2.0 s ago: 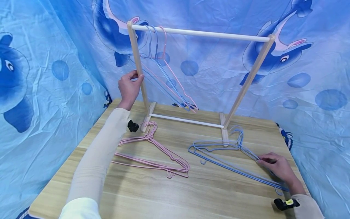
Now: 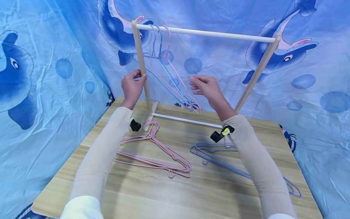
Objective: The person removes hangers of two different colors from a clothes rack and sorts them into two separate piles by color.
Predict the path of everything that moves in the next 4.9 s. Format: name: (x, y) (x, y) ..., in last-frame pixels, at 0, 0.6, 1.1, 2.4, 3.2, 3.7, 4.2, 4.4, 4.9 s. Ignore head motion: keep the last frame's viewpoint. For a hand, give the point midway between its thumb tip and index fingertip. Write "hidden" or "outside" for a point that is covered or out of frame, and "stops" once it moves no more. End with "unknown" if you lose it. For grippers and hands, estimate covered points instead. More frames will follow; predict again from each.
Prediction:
pink wire hanger: (172, 72) (172, 72) (172, 72) (190, 68) (211, 87) (212, 103) (206, 118) (201, 124) (181, 132)
right hand: (187, 77) (175, 73) (173, 73) (200, 68) (225, 92) (225, 108) (219, 121) (213, 125) (192, 133)

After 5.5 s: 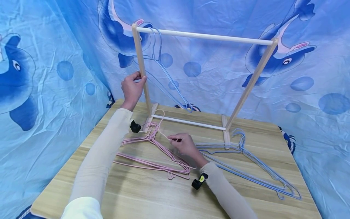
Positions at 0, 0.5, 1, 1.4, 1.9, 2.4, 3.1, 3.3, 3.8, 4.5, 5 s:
pink wire hanger: (156, 144) (151, 148) stops
right hand: (166, 140) (157, 143) (155, 147) (155, 148) (166, 141) (187, 127) (190, 97) (186, 88) (176, 79) (172, 81) (173, 79)

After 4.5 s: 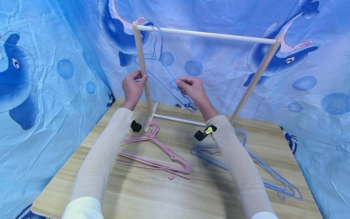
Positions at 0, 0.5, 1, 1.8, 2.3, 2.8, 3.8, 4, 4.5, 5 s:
blue wire hanger: (166, 74) (169, 72) (173, 69) (194, 78) (208, 93) (220, 110) (244, 150) (245, 155) (243, 159) (242, 160)
right hand: (173, 80) (174, 78) (179, 73) (206, 87) (223, 102) (238, 122) (265, 156) (267, 161) (266, 164) (261, 165)

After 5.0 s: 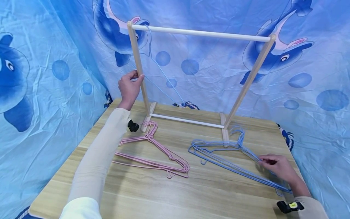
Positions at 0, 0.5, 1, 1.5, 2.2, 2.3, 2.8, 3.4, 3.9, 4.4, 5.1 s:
light blue wire hanger: (156, 71) (156, 71) (156, 71) (156, 71) (156, 71) (156, 71) (156, 71) (157, 71) (160, 65) (168, 64) (191, 80)
right hand: (258, 163) (257, 163) (248, 131) (217, 98) (178, 75) (174, 75) (163, 78) (163, 77) (166, 71) (179, 73) (207, 90)

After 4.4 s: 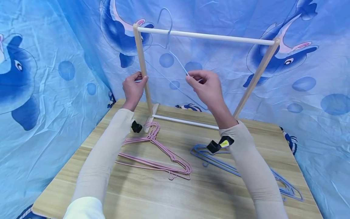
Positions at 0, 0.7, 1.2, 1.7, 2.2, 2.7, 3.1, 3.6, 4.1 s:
light blue wire hanger: (172, 66) (195, 82) (206, 97) (220, 115) (236, 133) (241, 148) (243, 153) (243, 153) (241, 157)
right hand: (184, 75) (210, 92) (226, 107) (243, 125) (261, 143) (265, 155) (266, 159) (265, 159) (261, 161)

